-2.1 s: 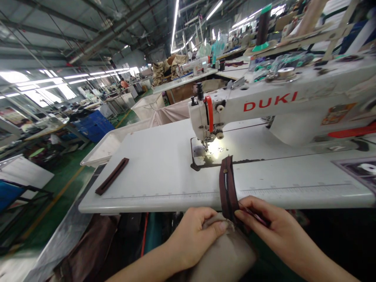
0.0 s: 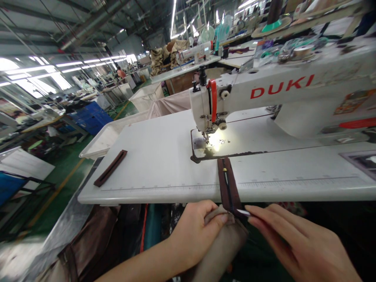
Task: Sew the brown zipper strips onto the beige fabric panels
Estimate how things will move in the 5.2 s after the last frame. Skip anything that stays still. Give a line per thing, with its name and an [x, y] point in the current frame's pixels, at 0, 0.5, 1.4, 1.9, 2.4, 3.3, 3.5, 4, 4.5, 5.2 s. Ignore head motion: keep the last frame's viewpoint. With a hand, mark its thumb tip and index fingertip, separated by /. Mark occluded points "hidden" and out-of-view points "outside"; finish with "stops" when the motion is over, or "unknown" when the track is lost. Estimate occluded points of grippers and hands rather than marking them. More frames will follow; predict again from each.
small thread snips: [246, 213] [262, 213] [244, 217] [243, 215] stops
left hand: [226, 217]/[226, 226] [232, 224]/[232, 238] [227, 217]/[230, 230] [227, 216]/[229, 229] stops
right hand: [258, 226]/[247, 211] [240, 210]/[253, 228] [270, 229]/[243, 209] [268, 228]/[242, 207] [267, 228]/[241, 206] [266, 228]/[241, 206] [270, 230]/[240, 207] [268, 229]/[240, 206] [261, 222]/[241, 204] [263, 227]/[240, 206]

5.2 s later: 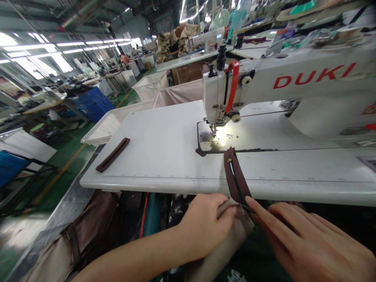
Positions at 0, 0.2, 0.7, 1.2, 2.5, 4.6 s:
brown zipper strip: [236, 178] [235, 178] [240, 181] [234, 184] [230, 180] [239, 207]
beige fabric panel: [231, 240] [232, 242] [232, 241] [227, 246] [229, 242] [225, 219]
small thread snips: [249, 210] [249, 210] [269, 211] [265, 209] [250, 209] [258, 198]
left hand: [233, 209]/[233, 220] [234, 211]/[236, 221] [238, 213]/[236, 225] [241, 217]/[243, 222] [236, 206]/[239, 220] [221, 197]/[224, 211]
right hand: [271, 224]/[248, 201] [270, 221]/[247, 201] [248, 204]/[262, 226] [244, 203]/[257, 220] [258, 215]/[246, 198] [246, 197]/[249, 206]

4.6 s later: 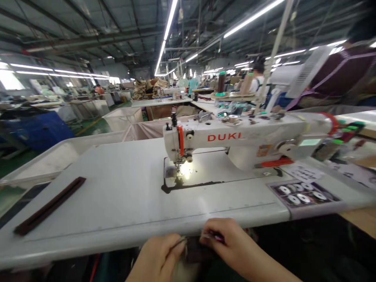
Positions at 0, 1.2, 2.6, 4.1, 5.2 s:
brown zipper strip: [199, 251] [197, 250] [205, 272] [185, 250] [186, 250]
beige fabric panel: [184, 271] outside outside outside outside
small thread snips: [214, 236] [195, 247] [208, 246] [186, 241] [186, 240]
left hand: [181, 243]/[185, 260] [184, 249]/[188, 268] [183, 244]/[184, 263] [175, 241]/[180, 248] [176, 242]/[183, 245]
right hand: [205, 236]/[208, 247] [213, 251]/[195, 241] [192, 247]/[202, 263] [192, 249]/[186, 227] [207, 245]/[187, 231]

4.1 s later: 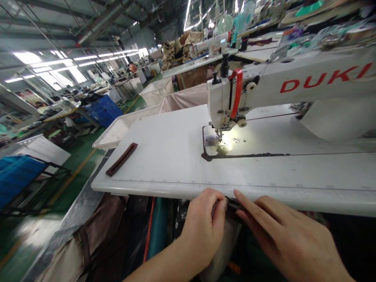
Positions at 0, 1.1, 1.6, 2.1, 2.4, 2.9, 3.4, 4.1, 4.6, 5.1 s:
brown zipper strip: [234, 211] [237, 212] [240, 213] [237, 212] [238, 213] [239, 212] [239, 213] [250, 207] [305, 183] [302, 162]
beige fabric panel: [224, 247] [225, 244] [224, 244] [225, 244] [226, 245] [225, 244] [226, 246] [220, 238] [167, 171] [176, 172]
small thread snips: [237, 204] [236, 203] [236, 202] [236, 204] [235, 203] [235, 202] [236, 203] [276, 195] [321, 143] [309, 125]
left hand: [222, 202]/[228, 208] [223, 203]/[231, 207] [225, 203]/[232, 208] [223, 202]/[229, 207] [224, 203]/[230, 207] [223, 200]/[230, 205] [225, 203]/[232, 207] [209, 184]/[214, 188] [157, 136]/[156, 141] [167, 143]/[167, 145]
right hand: [246, 214]/[236, 192] [265, 214]/[237, 196] [260, 209]/[241, 200] [252, 209]/[239, 198] [259, 211]/[239, 198] [256, 208]/[239, 197] [256, 208]/[240, 203] [257, 188]/[265, 205] [293, 144]/[304, 157] [292, 122]/[303, 133]

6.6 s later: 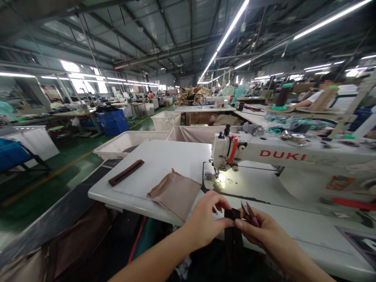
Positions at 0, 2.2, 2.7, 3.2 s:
brown zipper strip: [234, 243] outside outside [267, 281]
small thread snips: [249, 215] hidden hidden outside
left hand: [234, 226]/[231, 212] outside unknown

